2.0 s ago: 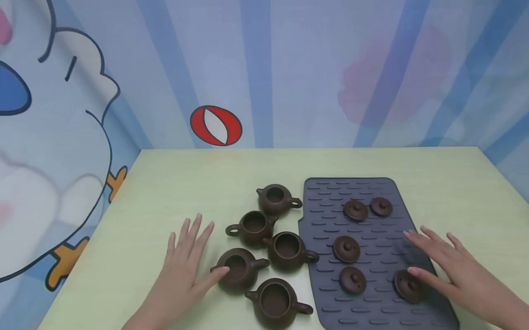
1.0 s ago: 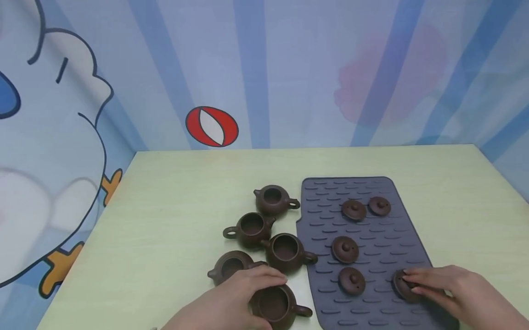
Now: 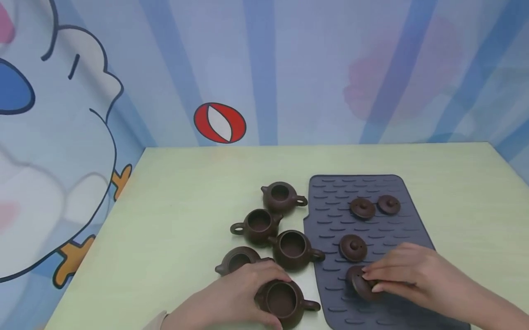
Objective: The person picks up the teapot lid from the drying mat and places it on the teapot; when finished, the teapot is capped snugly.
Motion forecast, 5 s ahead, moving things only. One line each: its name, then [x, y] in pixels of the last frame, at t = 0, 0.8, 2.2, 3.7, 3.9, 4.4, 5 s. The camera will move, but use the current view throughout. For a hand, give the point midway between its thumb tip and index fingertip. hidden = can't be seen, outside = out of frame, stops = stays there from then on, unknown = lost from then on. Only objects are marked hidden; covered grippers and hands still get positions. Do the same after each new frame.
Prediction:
brown clay teapot lid: [365, 283] [306, 294] [277, 303] [282, 298] stops
brown clay teapot lid: [354, 277] [354, 277] [354, 277] [354, 277] [357, 280] [358, 279] [341, 271]
left hand: [285, 293] [284, 292] [283, 296] [239, 248] [241, 255] [245, 261] [246, 260]
right hand: [360, 275] [303, 286] [278, 295] [344, 276] [348, 277] [352, 273] [335, 266]

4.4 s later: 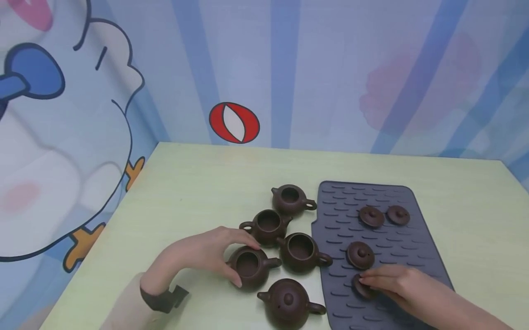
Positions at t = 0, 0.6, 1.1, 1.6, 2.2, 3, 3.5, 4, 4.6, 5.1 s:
brown clay teapot lid: [365, 286] [348, 276] [316, 256] [279, 254] [255, 255] [249, 262] [248, 268] stops
right hand: [358, 279] [342, 270] [313, 250] [280, 249] [256, 249] [260, 254] [299, 250] [344, 242] [352, 245] [353, 247]

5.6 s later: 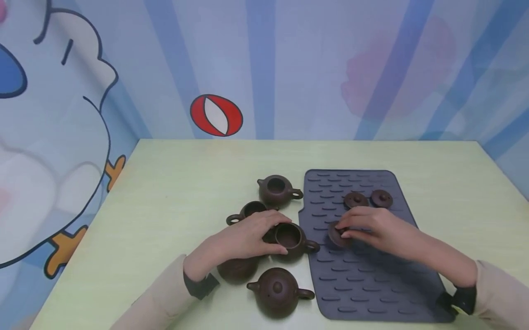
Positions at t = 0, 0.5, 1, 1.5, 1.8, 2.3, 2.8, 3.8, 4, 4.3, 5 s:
brown clay teapot lid: [340, 235] [312, 230] [289, 235] stops
brown clay teapot lid: [356, 201] [356, 201] [356, 201] [356, 201] [356, 201] [356, 201] [356, 201] [354, 203] [354, 203] [355, 203] [328, 200]
left hand: [287, 231] [286, 231] [287, 232] [287, 231] [287, 232] [283, 229] [265, 212] [259, 212] stops
right hand: [335, 229] [311, 227] [289, 231] [286, 230] [287, 229] [300, 226] [315, 215] [345, 198] [347, 197] [347, 197] [325, 197]

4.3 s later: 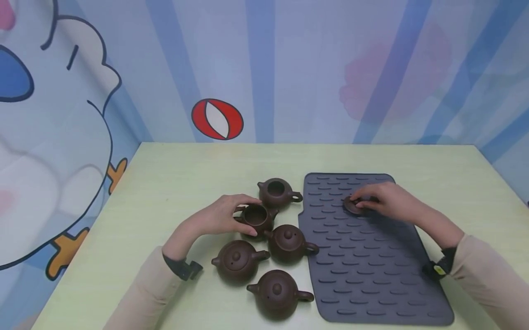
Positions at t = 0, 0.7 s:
brown clay teapot lid: [354, 205] [328, 202]
right hand: [346, 200] [325, 199]

